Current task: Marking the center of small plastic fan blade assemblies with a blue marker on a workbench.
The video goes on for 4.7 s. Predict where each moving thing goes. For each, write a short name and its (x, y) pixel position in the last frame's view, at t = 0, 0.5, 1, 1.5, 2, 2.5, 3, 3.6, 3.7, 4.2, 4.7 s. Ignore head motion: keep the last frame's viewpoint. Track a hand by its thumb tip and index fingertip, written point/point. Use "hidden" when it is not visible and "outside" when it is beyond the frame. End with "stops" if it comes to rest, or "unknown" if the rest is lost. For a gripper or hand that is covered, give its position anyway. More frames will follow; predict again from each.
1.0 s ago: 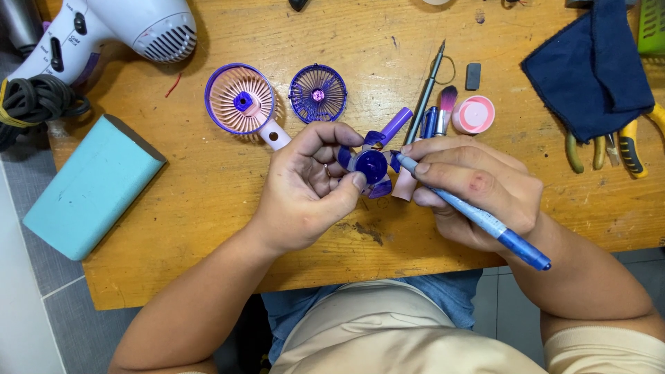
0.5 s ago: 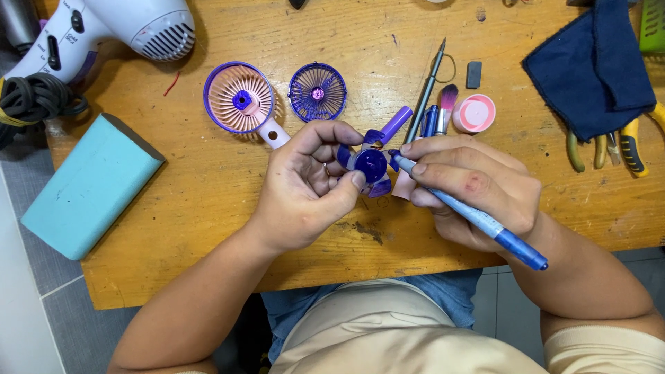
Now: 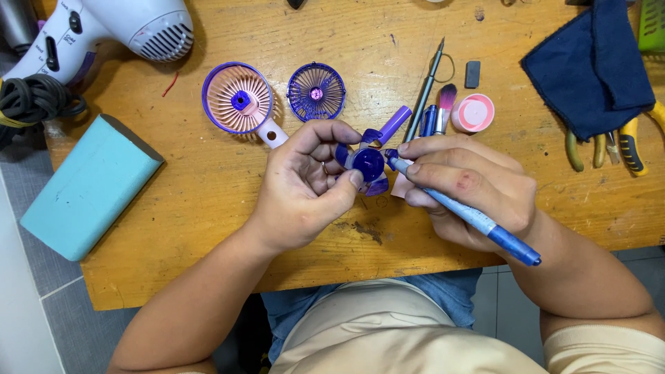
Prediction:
blue marker pen: (464, 210) (468, 213) (470, 216) (483, 209) (484, 209) (486, 208) (471, 207) (483, 198) (473, 203) (476, 201) (484, 205)
right hand: (406, 192)/(409, 170) (410, 197)/(411, 174) (408, 199)/(411, 176) (417, 192)/(421, 172) (417, 193)/(418, 171) (418, 191)/(418, 170) (417, 196)/(414, 176) (428, 188)/(422, 169) (421, 194)/(415, 174) (419, 194)/(416, 175) (430, 190)/(423, 168)

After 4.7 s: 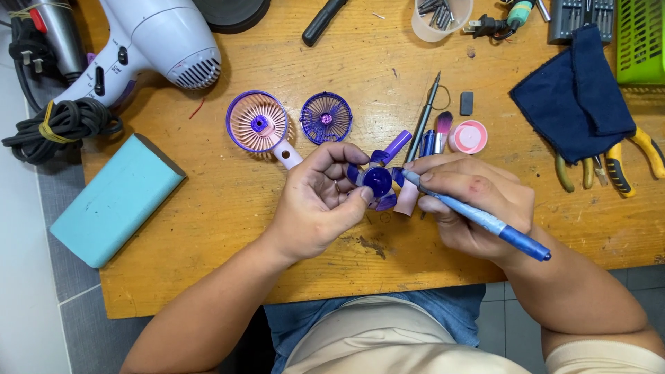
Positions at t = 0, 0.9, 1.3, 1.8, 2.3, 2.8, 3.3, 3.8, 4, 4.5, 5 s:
small blue plastic fan blade: (377, 181) (376, 180) (375, 179) (378, 181) (377, 183) (376, 181) (374, 160) (413, 159) (406, 164) (406, 173) (403, 172)
blue marker pen: (476, 215) (478, 212) (468, 216) (470, 217) (471, 217) (470, 218) (467, 169) (486, 159) (477, 163) (473, 168) (472, 167)
left hand: (370, 191)/(364, 160) (368, 190)/(363, 160) (368, 191)/(362, 161) (369, 194)/(364, 164) (370, 194)/(364, 164) (368, 193)/(363, 163) (367, 178)/(364, 143) outside/(429, 343) (402, 337)/(397, 323) (379, 312)/(366, 282) (375, 313)/(360, 294)
right hand: (428, 201)/(422, 183) (431, 205)/(420, 185) (423, 205)/(418, 186) (419, 204)/(416, 187) (417, 204)/(417, 189) (420, 206)/(419, 187) (430, 167)/(437, 142) (442, 147)/(457, 130) (435, 151)/(452, 137) (433, 156)/(448, 140) (432, 153)/(445, 139)

